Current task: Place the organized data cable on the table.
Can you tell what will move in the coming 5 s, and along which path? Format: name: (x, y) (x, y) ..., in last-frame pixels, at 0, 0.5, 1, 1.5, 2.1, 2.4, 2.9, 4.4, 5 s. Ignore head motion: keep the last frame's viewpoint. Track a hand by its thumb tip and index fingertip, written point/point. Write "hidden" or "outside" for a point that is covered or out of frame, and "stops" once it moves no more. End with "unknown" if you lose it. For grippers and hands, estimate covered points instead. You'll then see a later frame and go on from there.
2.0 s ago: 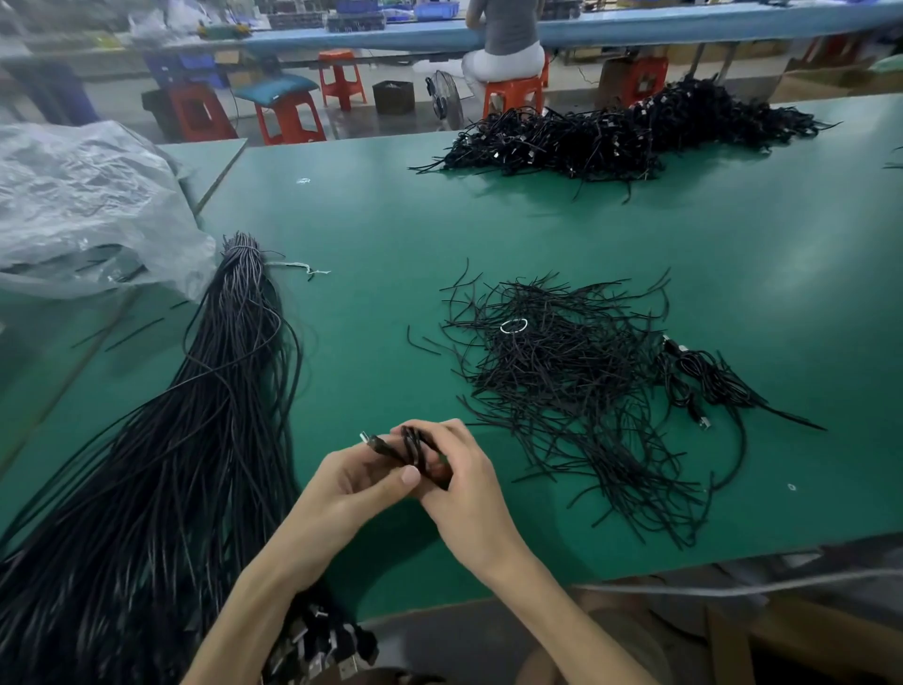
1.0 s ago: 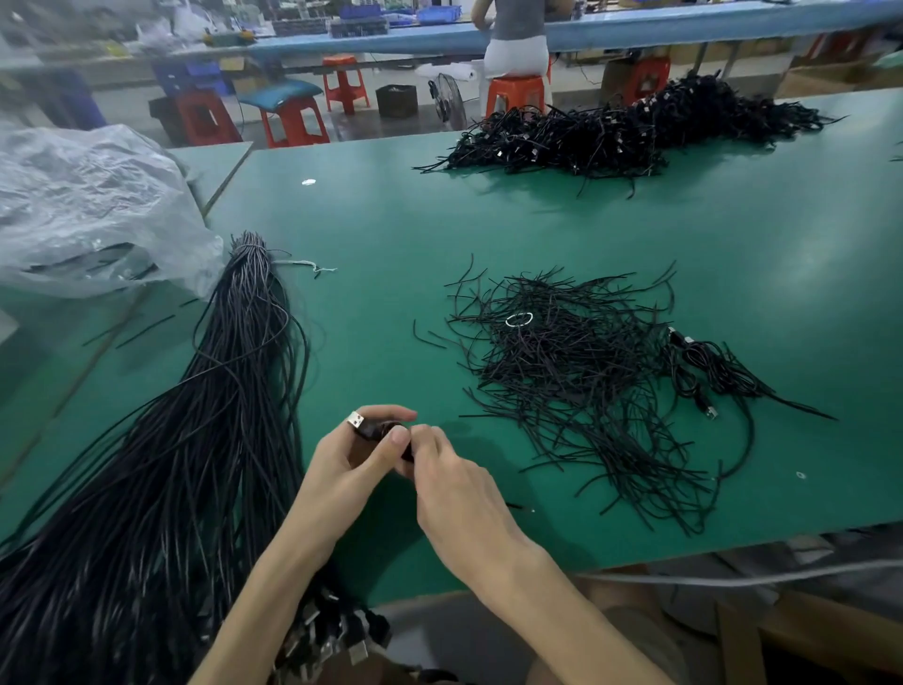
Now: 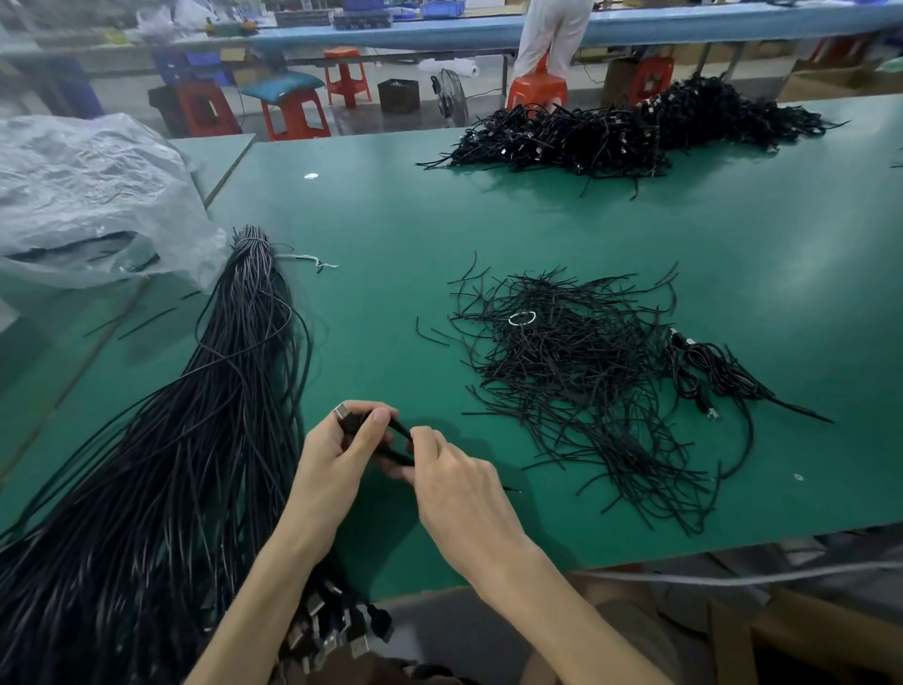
black USB data cable: (394, 439) (404, 440) (433, 434) (389, 400) (388, 396) (385, 396) (385, 395) (406, 418) (399, 413)
black twist tie: hidden hidden hidden hidden (486, 405) (486, 386) (451, 367) (398, 432) (393, 431)
left hand: (383, 414)/(395, 417) (405, 420)/(400, 424) (429, 434)/(436, 460) (378, 405)/(379, 449) (376, 400)/(384, 442) (373, 402)/(382, 443) (373, 400)/(380, 444) (396, 414)/(388, 451) (382, 400)/(384, 449)
right hand: (400, 459)/(413, 454) (443, 453)/(422, 444) (454, 427)/(446, 428) (465, 396)/(474, 362) (486, 392)/(492, 396) (486, 378)/(487, 384) (474, 349)/(470, 356) (388, 438)/(381, 399) (397, 428)/(411, 437)

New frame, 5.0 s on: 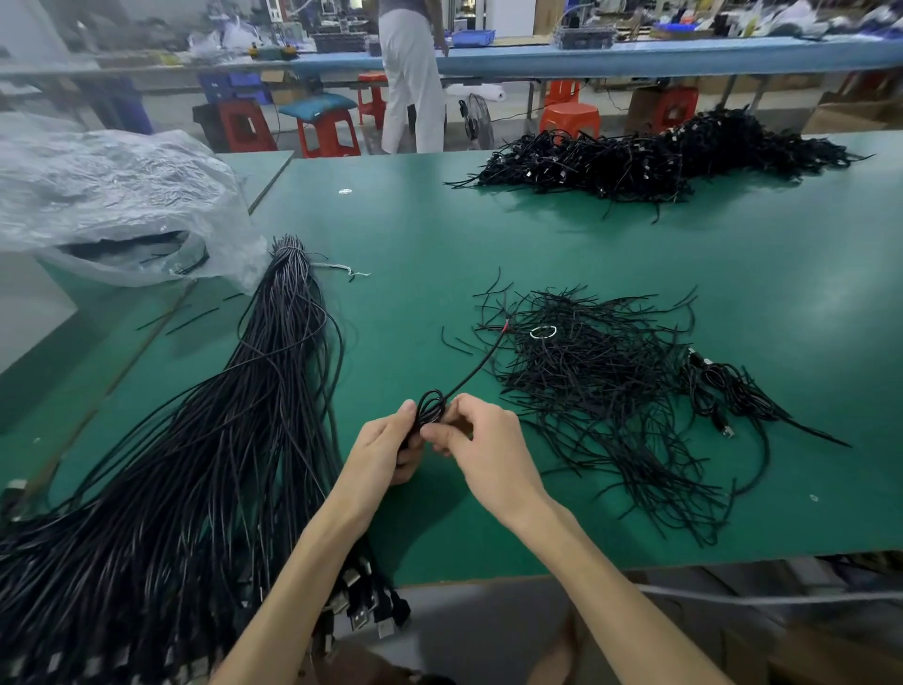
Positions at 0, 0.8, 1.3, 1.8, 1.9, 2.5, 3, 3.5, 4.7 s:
black USB data cable: (426, 414) (422, 409) (435, 413) (418, 425) (421, 424) (437, 383) (428, 434) (405, 425) (433, 446)
left hand: (411, 401)/(411, 447) (409, 396)/(408, 443) (422, 402)/(418, 436) (432, 433)/(450, 390) (439, 430)/(459, 381) (417, 378)/(405, 416) (408, 442)/(439, 395) (431, 432)/(445, 396) (433, 417)/(431, 448)
right hand: (424, 428)/(436, 437) (418, 421)/(430, 440) (433, 421)/(447, 441) (435, 423)/(452, 440) (437, 419)/(457, 437) (432, 404)/(448, 418) (449, 425)/(461, 440) (432, 423)/(445, 436) (440, 429)/(439, 431)

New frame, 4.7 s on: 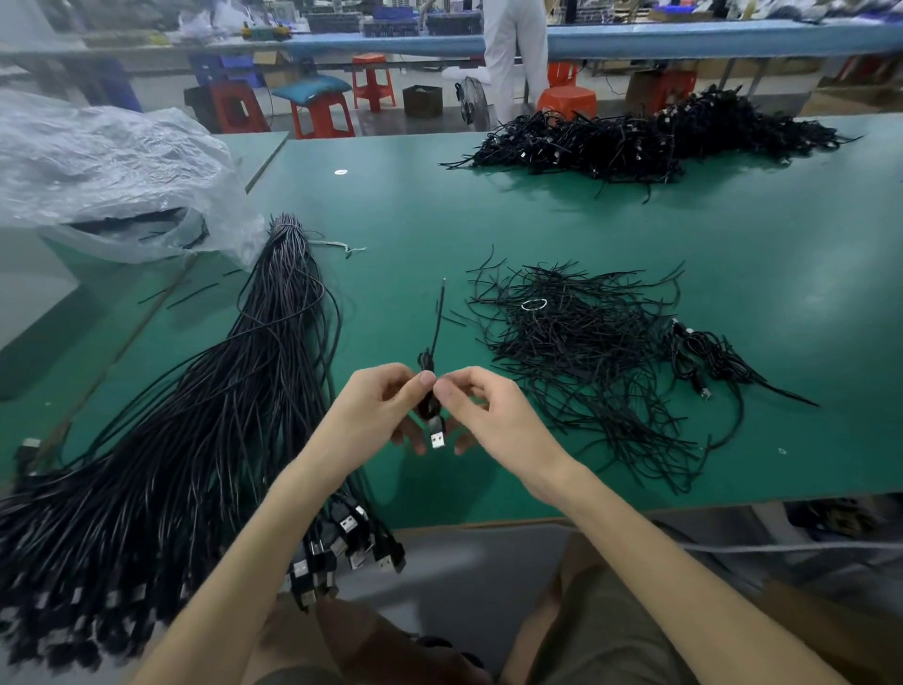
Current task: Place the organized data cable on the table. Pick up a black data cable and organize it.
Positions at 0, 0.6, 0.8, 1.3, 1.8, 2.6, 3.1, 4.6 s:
black USB data cable: (429, 395) (673, 330) (694, 341) (698, 352) stops
black USB data cable: hidden hidden hidden (334, 380) (391, 352) (557, 340) (467, 355) (366, 374)
left hand: (429, 376)/(427, 405) (330, 401)/(295, 404) (327, 398)/(295, 407) (333, 377)/(315, 406) (401, 352)/(388, 385) (559, 360)/(542, 393) (434, 341)/(464, 349) (328, 306)/(366, 317)
right hand: (436, 385)/(434, 389) (675, 332)/(684, 322) (703, 348)/(710, 340) (697, 353)/(708, 346) (696, 355)/(704, 347) (536, 364)/(511, 314) (505, 393)/(484, 401) (409, 392)/(440, 464)

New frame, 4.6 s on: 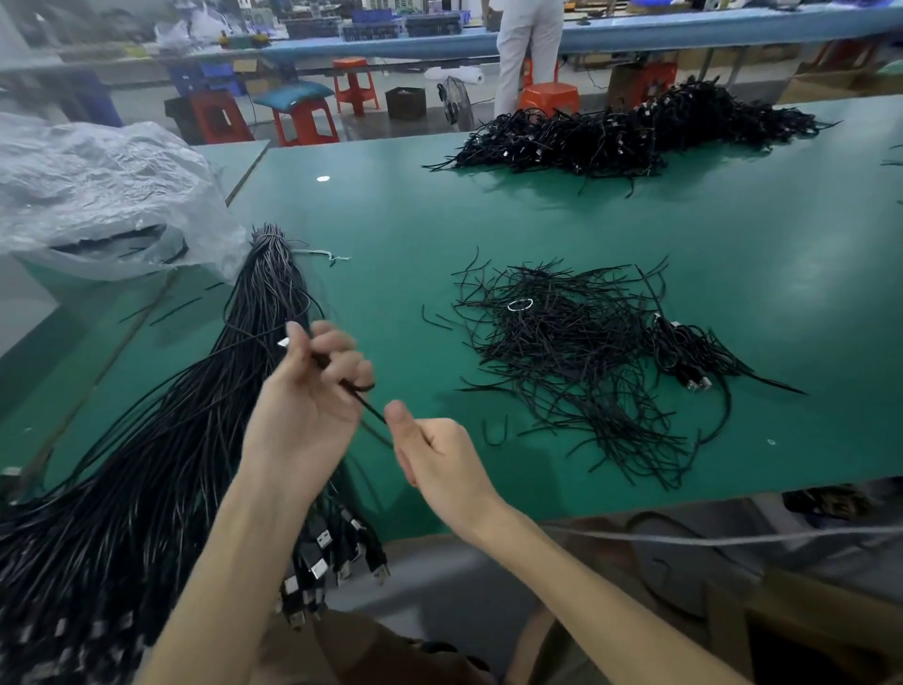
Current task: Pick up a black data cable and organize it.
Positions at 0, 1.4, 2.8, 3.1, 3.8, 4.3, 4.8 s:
black USB data cable: (346, 384) (367, 396) (396, 404) (395, 405) (401, 417) (418, 403) (412, 419)
left hand: (305, 317)/(342, 327) (364, 367)/(418, 388) (379, 361)/(414, 399) (392, 364)/(413, 414) (408, 393)/(422, 431) (411, 405)/(427, 425) (401, 416)/(402, 431)
right hand: (389, 401)/(425, 472) (395, 342)/(382, 400) (377, 425)/(375, 374) (373, 422)/(379, 376) (389, 445)/(370, 391) (399, 422)/(392, 381) (395, 444)/(391, 387)

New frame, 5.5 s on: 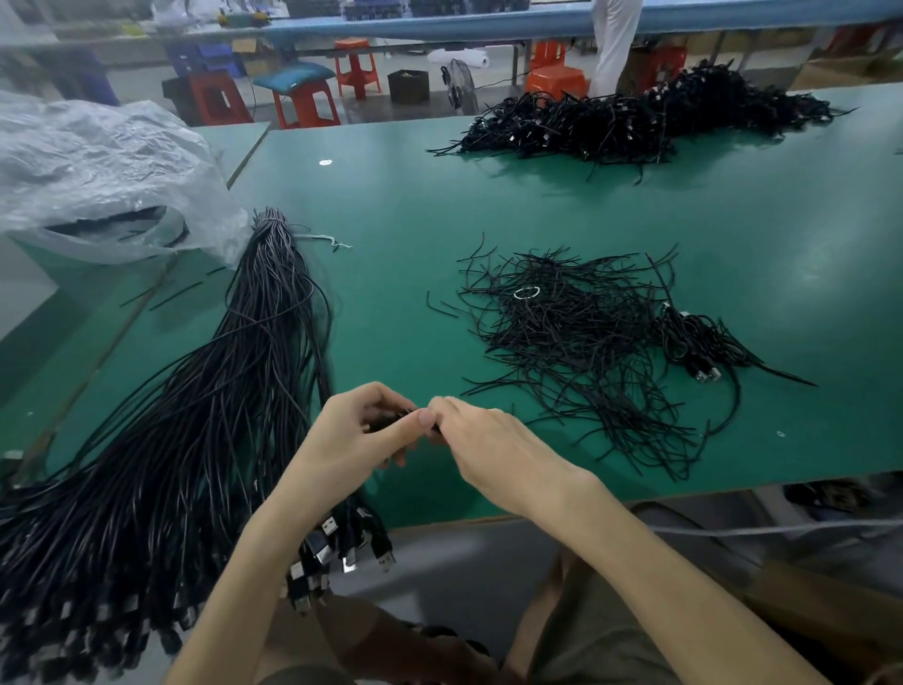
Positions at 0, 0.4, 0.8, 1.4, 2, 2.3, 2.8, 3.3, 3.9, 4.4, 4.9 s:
black USB data cable: (409, 422) (430, 428) (429, 414) (435, 406) (394, 360) (396, 359) (393, 356) (396, 357) (402, 363) (417, 377) (412, 377)
black twist tie: hidden hidden hidden hidden (500, 383) (504, 377) (429, 328) (391, 360) (394, 363) (402, 383) hidden
left hand: (431, 413)/(418, 418) (443, 416)/(425, 443) (424, 398)/(399, 435) (429, 389)/(423, 430) (383, 358)/(393, 390) (383, 358)/(395, 390) (379, 357)/(394, 387) (383, 354)/(397, 388) (388, 353)/(388, 393) (406, 367)/(387, 402) (399, 369)/(420, 390)
right hand: (458, 427)/(440, 431) (458, 428)/(443, 436) (428, 427)/(443, 429) (442, 409)/(437, 394) (516, 379)/(521, 379) (520, 370)/(521, 372) (450, 350)/(459, 345) (408, 381)/(419, 381) (404, 385)/(421, 380) (391, 385)/(410, 352) (396, 398)/(403, 373)

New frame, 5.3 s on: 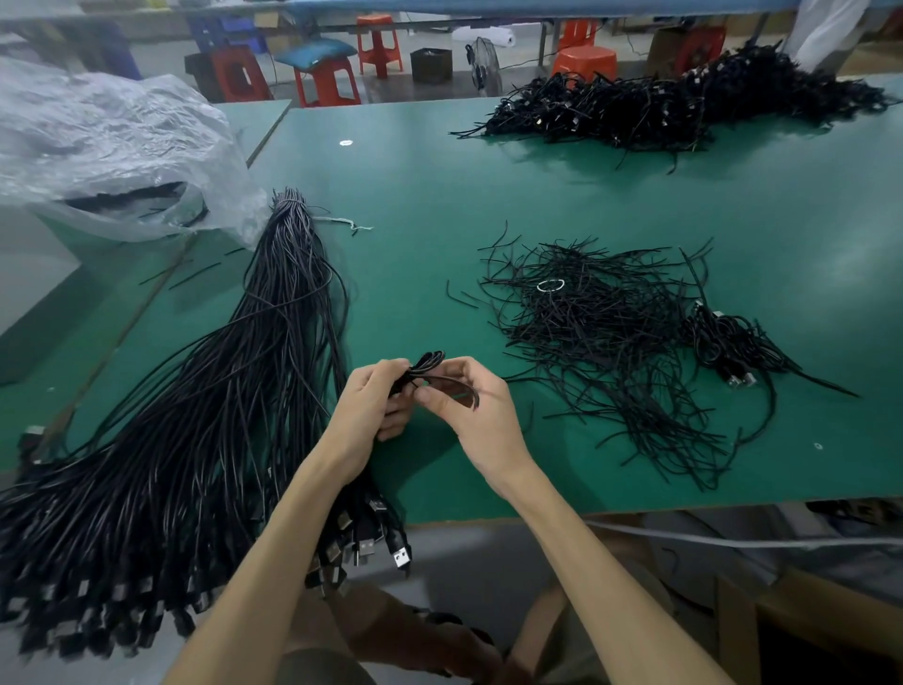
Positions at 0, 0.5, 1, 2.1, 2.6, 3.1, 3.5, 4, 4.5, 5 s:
black USB data cable: (418, 370) (413, 374) (418, 372) (404, 373) (425, 344) (428, 348) (416, 375) (411, 362) (413, 397) (432, 383)
left hand: (406, 365)/(407, 394) (404, 364)/(389, 403) (406, 362)/(398, 405) (423, 394)/(445, 341) (414, 356)/(428, 347) (416, 349)/(418, 394) (405, 389)/(440, 361) (418, 361)/(435, 369) (426, 371)/(423, 354) (412, 396)/(417, 290)
right hand: (416, 390)/(427, 377) (412, 385)/(408, 395) (423, 377)/(418, 409) (416, 377)/(435, 412) (428, 363)/(429, 399) (433, 370)/(440, 410) (444, 371)/(451, 407) (436, 376)/(444, 414) (438, 396)/(452, 416) (447, 374)/(455, 397)

